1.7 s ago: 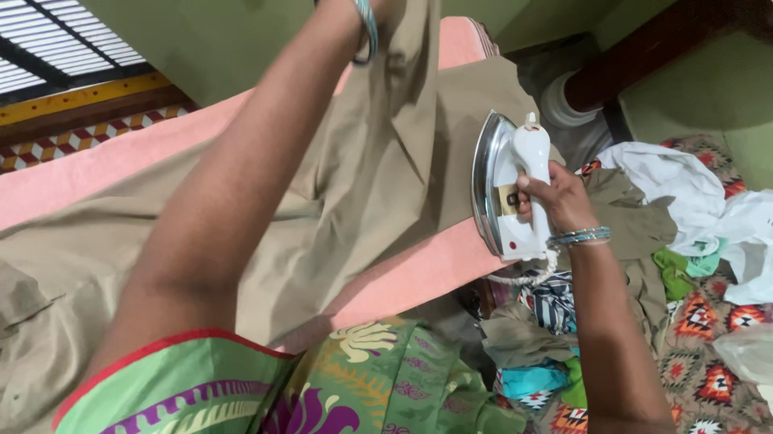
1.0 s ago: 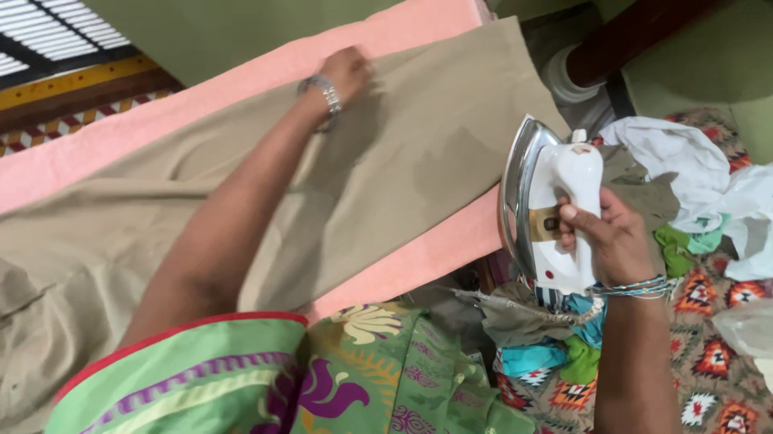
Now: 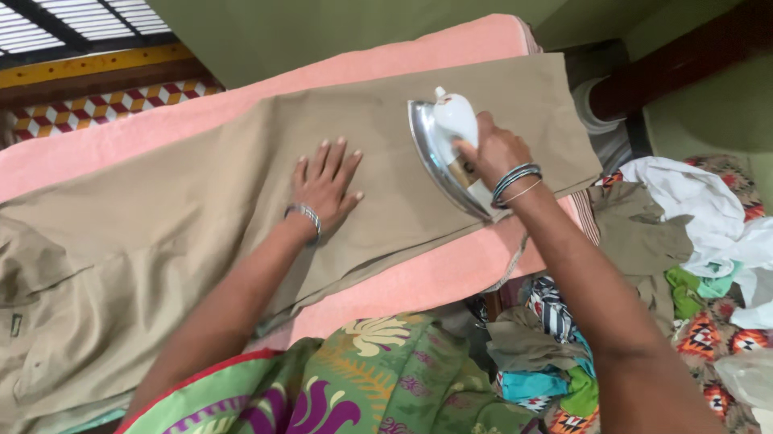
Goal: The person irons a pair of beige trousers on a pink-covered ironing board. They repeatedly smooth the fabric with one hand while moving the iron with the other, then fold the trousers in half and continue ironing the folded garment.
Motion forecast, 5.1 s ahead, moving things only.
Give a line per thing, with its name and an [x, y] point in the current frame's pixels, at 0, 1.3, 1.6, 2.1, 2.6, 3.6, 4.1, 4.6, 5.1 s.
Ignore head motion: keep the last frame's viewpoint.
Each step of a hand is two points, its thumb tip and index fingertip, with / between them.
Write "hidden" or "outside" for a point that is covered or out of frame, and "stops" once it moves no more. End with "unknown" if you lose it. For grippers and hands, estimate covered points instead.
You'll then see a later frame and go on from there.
white and chrome clothes iron: [455, 154] [535, 183] [500, 143] [459, 137] [324, 188] [370, 163] [478, 147] [522, 173] [477, 226]
beige trousers: [284, 199] [270, 214] [253, 231] [214, 245] stops
left hand: [357, 198]/[354, 155] [423, 252]/[425, 247] [417, 282]/[423, 269] [189, 266]/[149, 240] [118, 294]/[84, 272] [142, 290]/[98, 260] [338, 252]/[332, 208] stops
right hand: [457, 144]/[482, 128] [538, 176]/[566, 162] [499, 127]/[530, 111] [452, 119]/[465, 114] [309, 180]/[324, 155] [369, 147]/[398, 123] [486, 117]/[507, 113] [529, 157]/[553, 149] [495, 235]/[493, 203]

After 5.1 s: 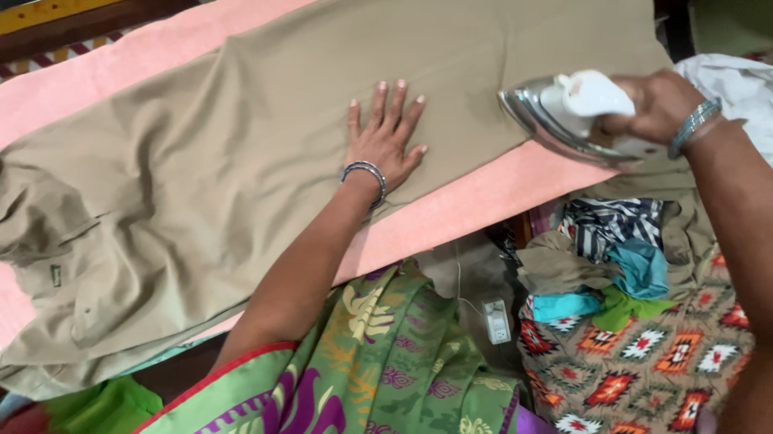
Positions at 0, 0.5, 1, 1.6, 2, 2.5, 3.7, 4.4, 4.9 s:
white and chrome clothes iron: [577, 117] [547, 83] outside [514, 46] [579, 56] [406, 158] [322, 47] [370, 214] [271, 84]
beige trousers: [284, 163] [284, 163] [284, 163] [284, 163] [284, 163] [259, 176] [259, 175] [234, 186] [217, 182]
left hand: [423, 150]/[420, 97] [418, 157]/[408, 102] [402, 178]/[391, 121] [397, 186]/[387, 131] [321, 253]/[299, 201] [272, 296]/[267, 283] [301, 272]/[283, 257] [273, 244]/[284, 243] [301, 247]/[299, 245]
right hand: [603, 123]/[600, 88] [568, 77]/[592, 50] outside [520, 18]/outside [590, 33]/[608, 9] [409, 156]/[418, 121] [299, 22]/outside [389, 217]/[389, 184] [257, 67]/[268, 35]

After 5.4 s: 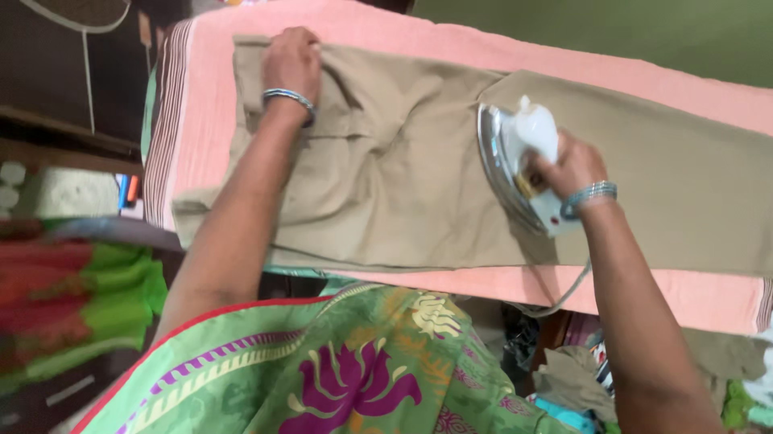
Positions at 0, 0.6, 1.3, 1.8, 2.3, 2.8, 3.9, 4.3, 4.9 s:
white and chrome clothes iron: [522, 163] [514, 169] [492, 130] [537, 223] [583, 148] [578, 128] [481, 231] [397, 244] [516, 210]
beige trousers: [453, 163] [477, 188] [492, 166] [492, 166] [492, 166] [492, 166] [492, 166] [492, 166] [454, 139]
left hand: [318, 49]/[316, 41] [294, 43]/[289, 32] [433, 202]/[427, 154] [418, 206]/[401, 164] [420, 211]/[409, 172] [420, 213]/[412, 176] [349, 229]/[331, 203] [226, 224]/[207, 211] [246, 152]/[222, 150]
right hand: [537, 160]/[544, 142] [536, 170]/[551, 155] [493, 123]/[504, 109] [547, 224]/[554, 199] [590, 136]/[614, 123] [579, 105]/[590, 105] [491, 243]/[496, 217] [396, 252]/[395, 225] [530, 211]/[536, 191]

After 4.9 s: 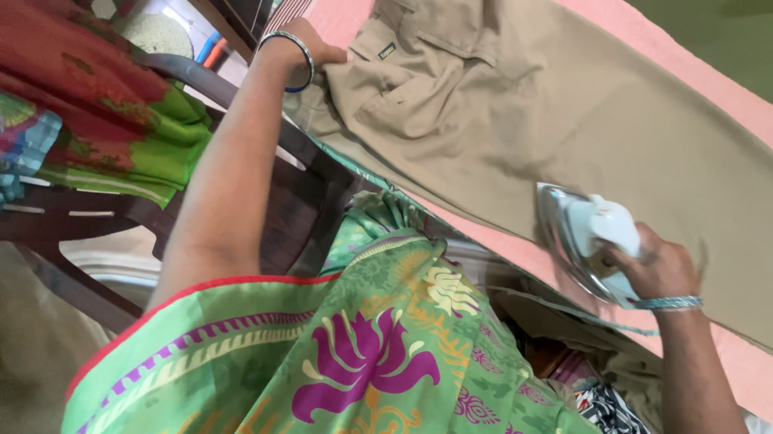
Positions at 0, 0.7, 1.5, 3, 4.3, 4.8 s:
white and chrome clothes iron: [589, 241] [498, 184] [537, 193] [651, 187] stops
beige trousers: [550, 145] [530, 123] [550, 127] [578, 107] [564, 132] [557, 129]
left hand: [342, 64]/[319, 52] [294, 63]/[290, 67] [348, 139]/[349, 137] [371, 70]/[347, 18] [442, 179]/[450, 139] [352, 97]/[324, 66]
right hand: [604, 249]/[619, 232] [518, 196]/[530, 167] [553, 200]/[571, 175] outside [434, 158]/[435, 148] [670, 197]/[709, 193]

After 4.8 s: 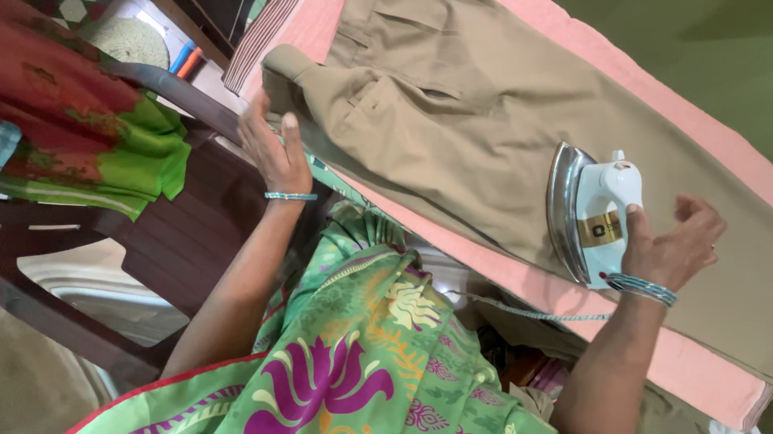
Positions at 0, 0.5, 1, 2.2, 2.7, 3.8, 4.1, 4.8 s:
white and chrome clothes iron: [594, 217] [595, 216] [423, 209] [434, 227] [485, 189] [443, 62] outside [562, 111]
beige trousers: [519, 145] [521, 143] [510, 160] [507, 167] [509, 157] [519, 134] stops
left hand: [304, 121]/[274, 90] [325, 132]/[317, 109] [253, 112]/[234, 88] [310, 48]/[297, 37] outside [318, 9]/outside [395, 9]/outside [389, 29]/outside
right hand: [631, 212]/[668, 209] [599, 212]/[613, 213] [441, 214]/[464, 197] [454, 255]/[475, 247] [495, 216]/[510, 215] [456, 88]/[468, 90] [482, 33]/[497, 35] [575, 117]/[603, 117]

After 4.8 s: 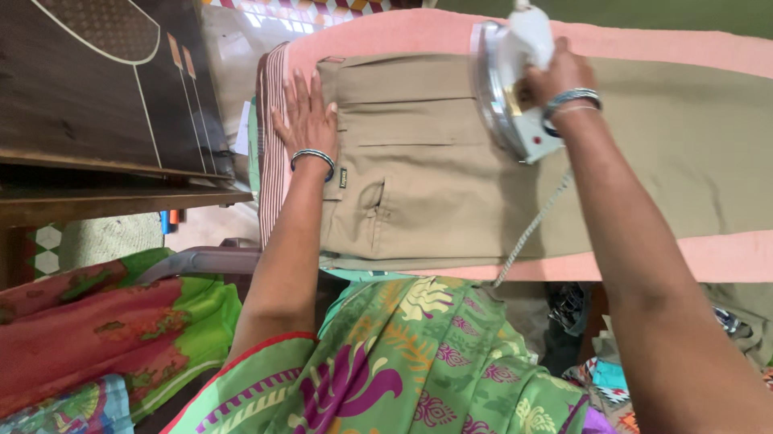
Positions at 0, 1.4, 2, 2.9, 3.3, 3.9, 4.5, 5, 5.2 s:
white and chrome clothes iron: [517, 87] [533, 101] [650, 134] [486, 203] [514, 206] [347, 228] [495, 207] [397, 160] [342, 152]
beige trousers: [531, 169] [531, 169] [531, 169] [531, 169] [531, 169] [531, 169] [531, 169] [428, 199] [441, 201]
left hand: [333, 108]/[312, 72] [390, 116]/[382, 70] [387, 120]/[381, 75] [378, 161]/[371, 118] [299, 226]/[270, 198] [264, 234]/[239, 213] [286, 232]/[258, 206] [328, 234]/[325, 215] [330, 234]/[326, 219]
right hand: [531, 70]/[556, 54] [548, 89]/[568, 73] [671, 129]/[698, 116] [508, 215]/[512, 189] [532, 211]/[539, 185] [346, 236]/[357, 202] [505, 206]/[520, 189] [400, 156]/[415, 134] [335, 144]/[346, 119]

